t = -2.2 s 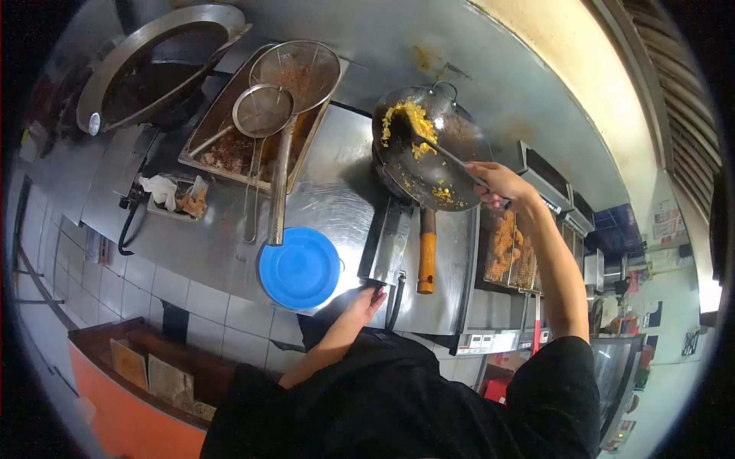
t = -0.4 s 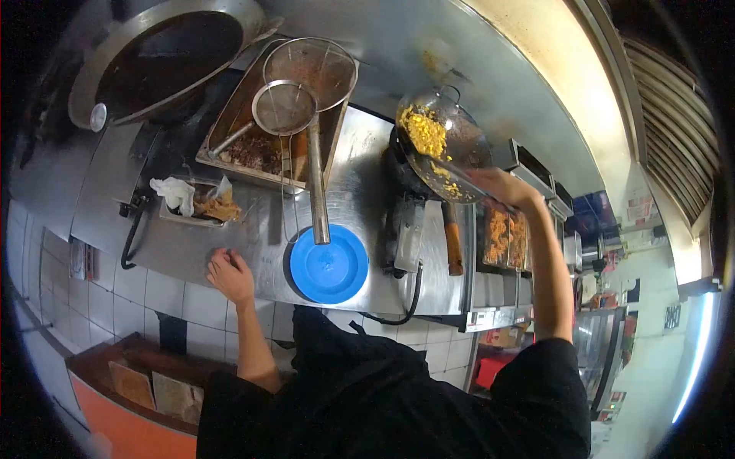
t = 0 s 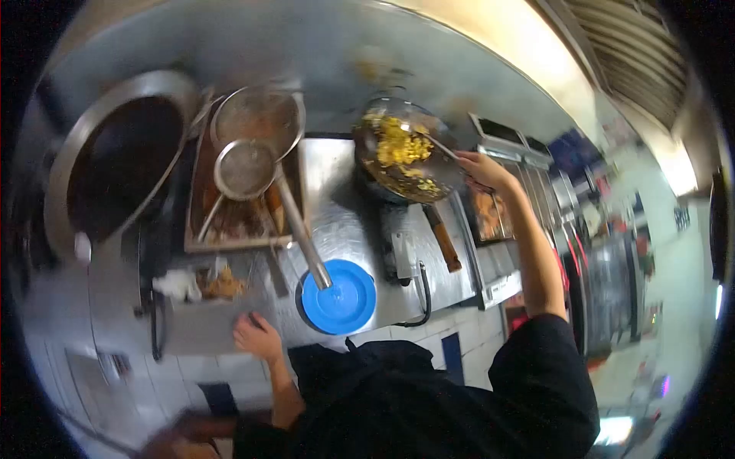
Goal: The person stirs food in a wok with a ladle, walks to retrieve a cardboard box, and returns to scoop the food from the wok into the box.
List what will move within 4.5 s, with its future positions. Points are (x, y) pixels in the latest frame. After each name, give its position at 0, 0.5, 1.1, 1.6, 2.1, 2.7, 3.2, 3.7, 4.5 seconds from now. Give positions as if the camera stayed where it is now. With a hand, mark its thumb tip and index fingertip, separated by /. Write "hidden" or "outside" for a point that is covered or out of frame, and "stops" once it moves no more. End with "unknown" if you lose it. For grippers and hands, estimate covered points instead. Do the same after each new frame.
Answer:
long metal ladle: (440, 147) (408, 154) (415, 169) (441, 162) (435, 157) (419, 180) (434, 131) (476, 160) (479, 173)
left hand: (255, 315)/(243, 315) (257, 317)/(247, 312) (254, 318)/(246, 312) (255, 319)/(248, 313) (256, 319)/(248, 313) (254, 315)/(247, 310) (256, 318)/(248, 310) (333, 386)/(315, 385) (334, 403)/(318, 408)
right hand: (457, 158)/(448, 156) (423, 182)/(423, 183) (445, 178)/(442, 177) (461, 176)/(463, 176) (478, 179)/(458, 168) (472, 194)/(450, 181) (468, 166)/(455, 146) (505, 163)/(498, 158) (525, 181)/(506, 172)

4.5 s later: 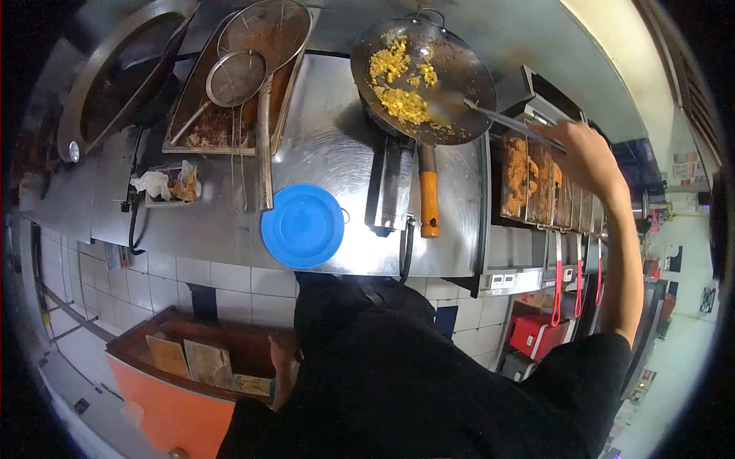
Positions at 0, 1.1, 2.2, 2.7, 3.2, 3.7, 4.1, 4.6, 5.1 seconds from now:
long metal ladle: (494, 116) (468, 119) (477, 106) (463, 126) (484, 155) (456, 126) (412, 130) stops
left hand: (286, 337)/(272, 336) (262, 328)/(272, 333) (259, 326)/(250, 323) (289, 293)/(278, 281) (483, 203)/(474, 200) (448, 157)/(439, 162) (397, 162)/(377, 161) (394, 164)/(378, 163) (394, 162)/(390, 166)
right hand: (560, 150)/(534, 127) (513, 136)/(507, 136) (510, 148)/(503, 125) (489, 162)/(480, 159) (485, 204)/(481, 193) (492, 214)/(489, 193) (483, 235)/(479, 227) (472, 244)/(467, 235) (470, 244)/(464, 238)

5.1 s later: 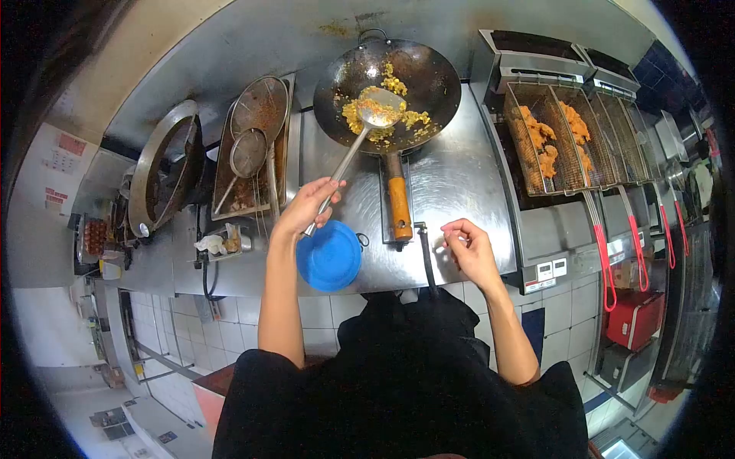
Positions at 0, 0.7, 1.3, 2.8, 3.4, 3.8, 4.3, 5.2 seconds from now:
long metal ladle: (350, 155) (350, 187) (354, 193) (382, 165) hidden hidden hidden hidden
left hand: (336, 183)/(345, 186) (332, 232)/(343, 233) (333, 238)/(346, 237) (369, 171)/(378, 179) unknown
right hand: (448, 235)/(443, 231) (415, 124)/(417, 116) (422, 107)/(421, 103) (514, 360)/(509, 359) (562, 367)/(559, 369) (587, 387)/(585, 384) (597, 390)/(593, 390) (595, 428)/(592, 429)

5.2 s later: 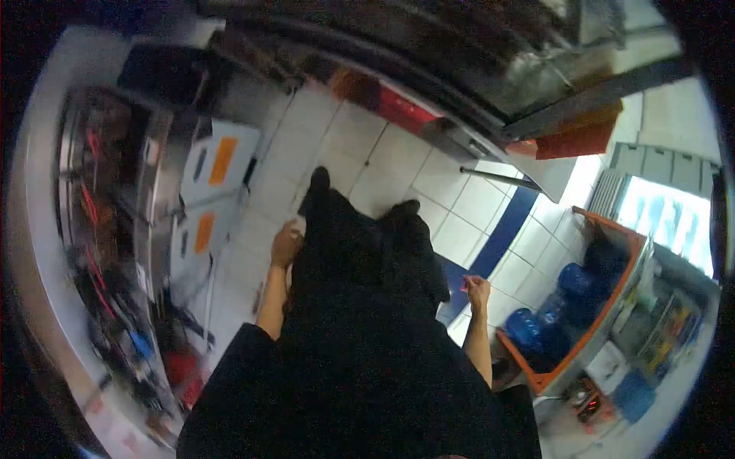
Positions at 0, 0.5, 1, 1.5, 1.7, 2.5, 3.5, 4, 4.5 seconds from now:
small brown cardboard box: hidden hidden hidden hidden hidden hidden (308, 18) (259, 61) (237, 331)
left hand: (297, 236)/(292, 224) (309, 274)/(307, 267) (333, 310)/(331, 306) (360, 330)/(360, 328) (364, 324)/(366, 324) (362, 306)/(365, 307) (366, 307)/(369, 309) (335, 306)/(336, 306) (246, 327)/(228, 338)
right hand: (469, 275)/(466, 279) (502, 235)/(502, 228) (428, 226)/(432, 222) (329, 80)/(336, 78) (325, 19)/(317, 16) (325, 3)/(317, 3) (325, 4)/(317, 3) (269, 73)/(273, 61) (231, 323)/(229, 320)

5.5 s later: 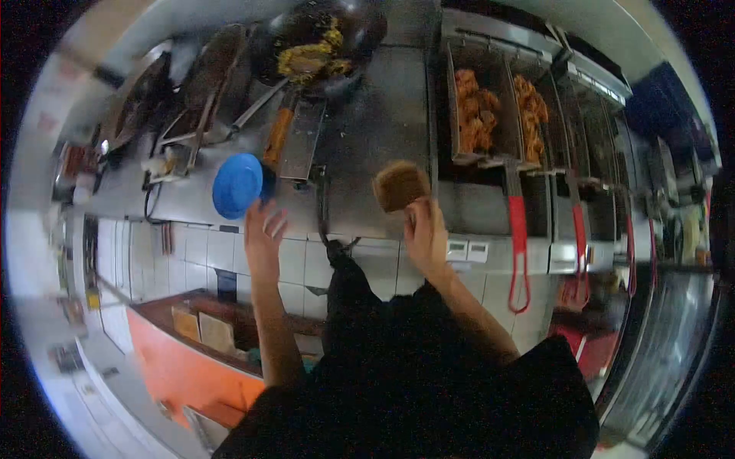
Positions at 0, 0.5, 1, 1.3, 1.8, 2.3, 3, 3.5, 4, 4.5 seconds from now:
long metal ladle: (262, 100) (262, 100) (260, 77) (299, 69) (336, 48) (295, 38) (293, 54) (288, 60) (268, 67) (305, 57)
small brown cardboard box: (401, 186) (423, 189) stops
left hand: (256, 214)/(261, 201) (273, 125)/(285, 127) (282, 124)/(287, 131) (280, 120)/(274, 126) (268, 132)/(262, 133) (269, 129)/(264, 130) (269, 127)/(265, 128) (268, 126)/(263, 130) (271, 126)/(267, 128) (267, 127)/(256, 132)
right hand: (409, 218)/(415, 209) (400, 216)/(414, 191) (232, 107)/(248, 94) (287, 85)/(309, 84) (330, 39)/(347, 36) (302, 61)/(298, 42) (296, 72)/(291, 55) (293, 72)/(287, 63) (261, 80)/(259, 66) (299, 69)/(309, 56)

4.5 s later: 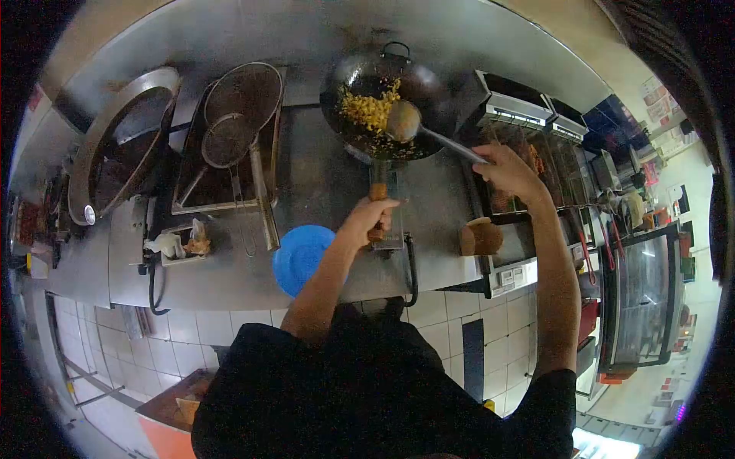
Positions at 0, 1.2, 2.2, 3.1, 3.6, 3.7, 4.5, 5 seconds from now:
long metal ladle: (439, 139) (484, 233) (542, 268) (536, 274) (529, 278) (527, 281) (539, 262) (496, 256)
black wok with wooden handle: (387, 108) (469, 221) (481, 234) (478, 231) (480, 232) (480, 233) (463, 228) (454, 228)
left hand: (394, 203)/(382, 208) (436, 355)/(426, 348) (442, 352)/(433, 343) (441, 348)/(433, 340) (442, 346)/(432, 341) (442, 346)/(433, 341) (431, 347)/(422, 342) (422, 353)/(413, 345)
right hand: (477, 164)/(472, 149) (519, 274)/(521, 270) (561, 317)/(559, 313) (555, 309)/(558, 304) (548, 313)/(551, 305) (547, 314)/(549, 307) (573, 309)/(572, 302) (558, 277)/(551, 271)

